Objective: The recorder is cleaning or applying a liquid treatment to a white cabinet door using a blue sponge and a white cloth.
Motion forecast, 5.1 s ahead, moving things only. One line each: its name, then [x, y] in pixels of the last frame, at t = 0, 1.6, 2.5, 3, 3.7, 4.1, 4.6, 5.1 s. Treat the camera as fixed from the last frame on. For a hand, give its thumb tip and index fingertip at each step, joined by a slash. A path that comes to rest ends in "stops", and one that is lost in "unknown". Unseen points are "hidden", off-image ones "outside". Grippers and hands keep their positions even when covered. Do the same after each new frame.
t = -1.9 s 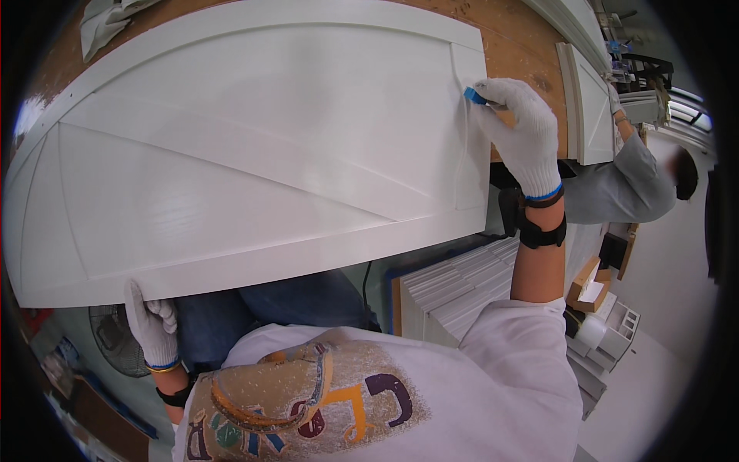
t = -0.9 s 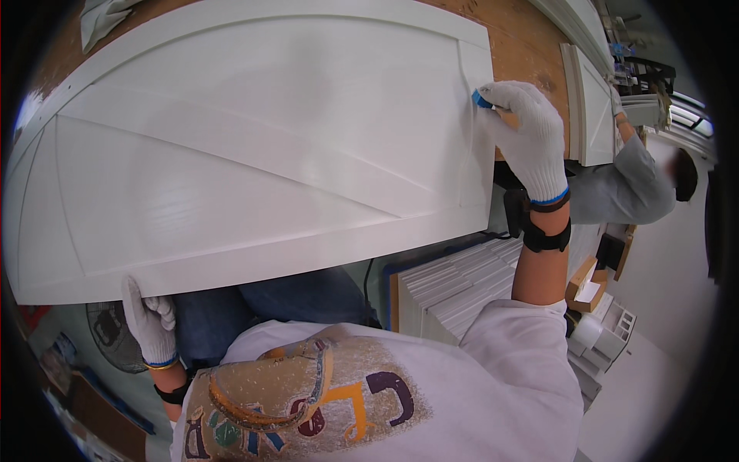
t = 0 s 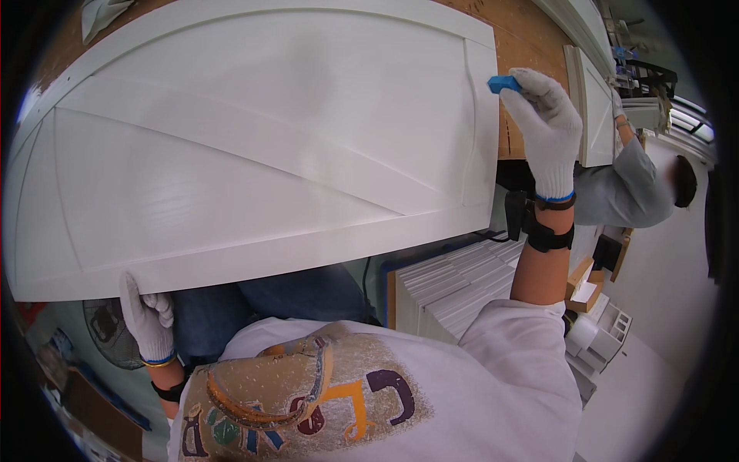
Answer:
small blue sponge applicator: [502, 84] [490, 132] [501, 134] [489, 157] [485, 158] [487, 171] [478, 203] [477, 206]
right hand: [510, 96]/[513, 78] [502, 142]/[501, 123] [511, 147]/[509, 127] [500, 166]/[496, 149] [497, 168]/[496, 150] [499, 183]/[496, 166] [486, 213]/[485, 199] [485, 217]/[483, 204]

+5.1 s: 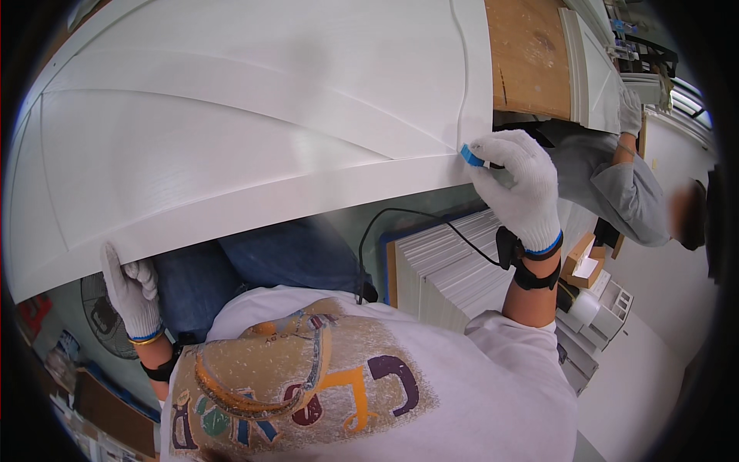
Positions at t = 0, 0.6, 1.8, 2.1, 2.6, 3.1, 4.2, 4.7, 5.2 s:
white cabinet door: [252, 112] [250, 113] [250, 110] [248, 107] [235, 94] [234, 100] [178, 106] [94, 144] [94, 144]
small blue sponge applicator: [471, 155] [483, 115] [488, 75] [506, 30] outside [473, 38] [547, 174] [302, 104] [281, 92]
right hand: [480, 167]/[477, 151] [494, 127]/[493, 107] [495, 86]/[494, 67] [527, 42]/[514, 24] outside [506, 43]/[487, 25] [546, 183]/[548, 166] [320, 152]/[296, 104] [261, 160]/[182, 176]

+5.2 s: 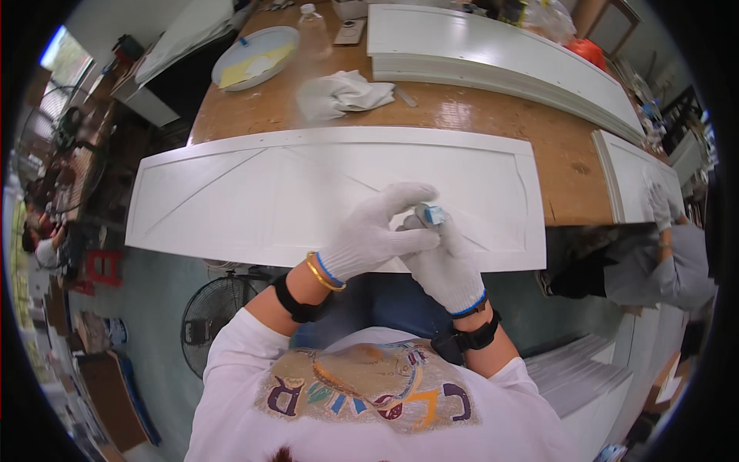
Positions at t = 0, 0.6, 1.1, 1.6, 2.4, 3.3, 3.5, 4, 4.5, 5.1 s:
white cabinet door: [329, 199] [322, 200] [337, 205] [337, 207] [325, 219] [254, 160] [245, 151] [246, 173] [272, 262] [297, 267]
small blue sponge applicator: [432, 215] hidden hidden hidden [243, 79] stops
left hand: [426, 232]/[424, 191] [242, 92]/[233, 92] [256, 73]/[239, 83] [259, 74]/[240, 80] [151, 202]/[149, 211] [91, 221]/[108, 222] [80, 232]/[95, 216] [100, 228]/[111, 209] [136, 266]/[142, 256] [160, 320]/[169, 297]
right hand: [446, 216]/[423, 214] [443, 274]/[433, 277] [456, 283]/[448, 295] [454, 282]/[444, 291] [516, 257]/[510, 256] [507, 206]/[502, 201] [498, 180]/[489, 181] [575, 188]/[550, 181] [552, 262]/[530, 267] [519, 284]/[507, 288]

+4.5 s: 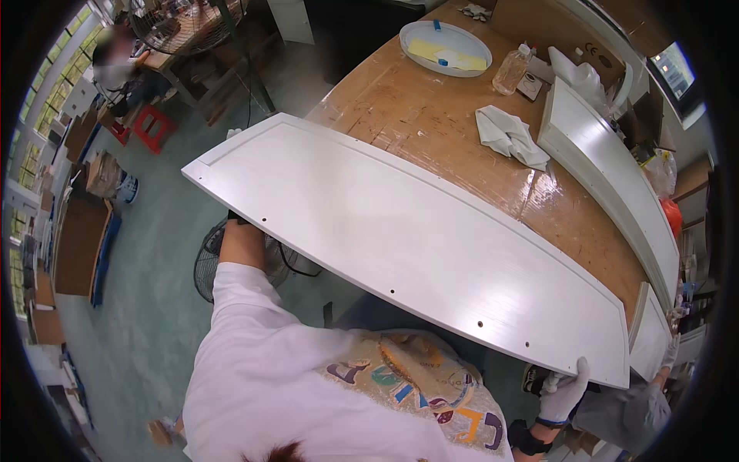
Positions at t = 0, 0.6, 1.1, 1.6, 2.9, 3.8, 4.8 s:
white cabinet door: [421, 245] [430, 259] [457, 218] [455, 219] [440, 217] stops
metal scraper blade: hidden hidden hidden hidden hidden [403, 164] [340, 142]
left hand: [224, 147]/[241, 142] [227, 219]/[247, 200] [290, 185]/[296, 176] [296, 180]/[306, 176] [241, 230]/[249, 231] [359, 176]/[368, 184] [313, 164]/[321, 179]
right hand: [588, 359]/[571, 355] [555, 365]/[544, 363] [573, 335]/[561, 334] [555, 308]/[547, 326] [563, 175]/[562, 176] [416, 185]/[413, 172] [341, 144]/[337, 138]

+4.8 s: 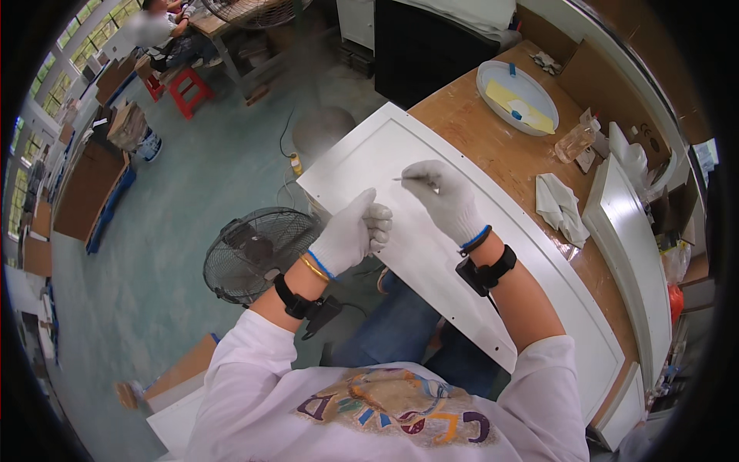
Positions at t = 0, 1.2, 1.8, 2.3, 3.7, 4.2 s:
white cabinet door: [460, 256] [444, 240] [441, 236] [433, 235] [425, 253] [425, 253]
metal scraper blade: [405, 179] [399, 101] [411, 103] [418, 106] [370, 157] [395, 212]
left hand: [374, 197]/[380, 217] [371, 263]/[379, 276] [372, 255]/[381, 270] [381, 237]/[384, 247] [350, 222]/[357, 238] [370, 238]/[381, 254]
right hand: [411, 185]/[407, 178] [398, 114]/[403, 113] [402, 116]/[405, 117] [404, 119]/[405, 121] [361, 175]/[363, 178] [379, 235]/[382, 237]

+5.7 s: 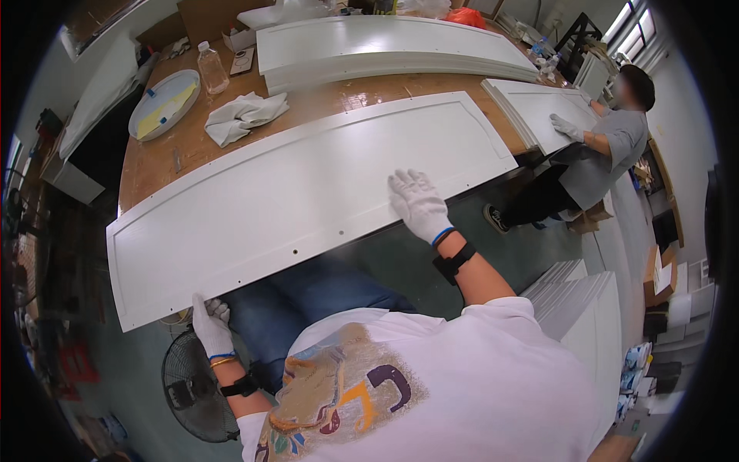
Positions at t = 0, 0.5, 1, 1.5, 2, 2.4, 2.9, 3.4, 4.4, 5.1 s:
white cabinet door: [323, 191] [329, 181] [323, 182] [325, 183] [325, 180] [323, 177] [246, 196] [194, 223] [199, 232] [193, 235]
small blue sponge applicator: [163, 120] [163, 120] [163, 120] [163, 120] [163, 120] [163, 120] [163, 120] [163, 120] [181, 98] [172, 107]
left hand: [194, 294]/[206, 298] [198, 286]/[210, 281] [200, 297]/[205, 287] [200, 299]/[205, 289] [201, 295]/[207, 286] [206, 293]/[210, 286] [211, 290]/[219, 283] [245, 288]/[267, 285] [266, 299]/[286, 289] [268, 310]/[275, 290]
right hand: [396, 199]/[395, 179] [487, 136]/[504, 135] [393, 98]/[405, 92] [396, 123]/[402, 104] [489, 157]/[495, 158] [451, 110]/[468, 109] [283, 121]/[291, 118] [175, 119]/[177, 116] [179, 99]/[180, 94] [173, 105]/[174, 100]

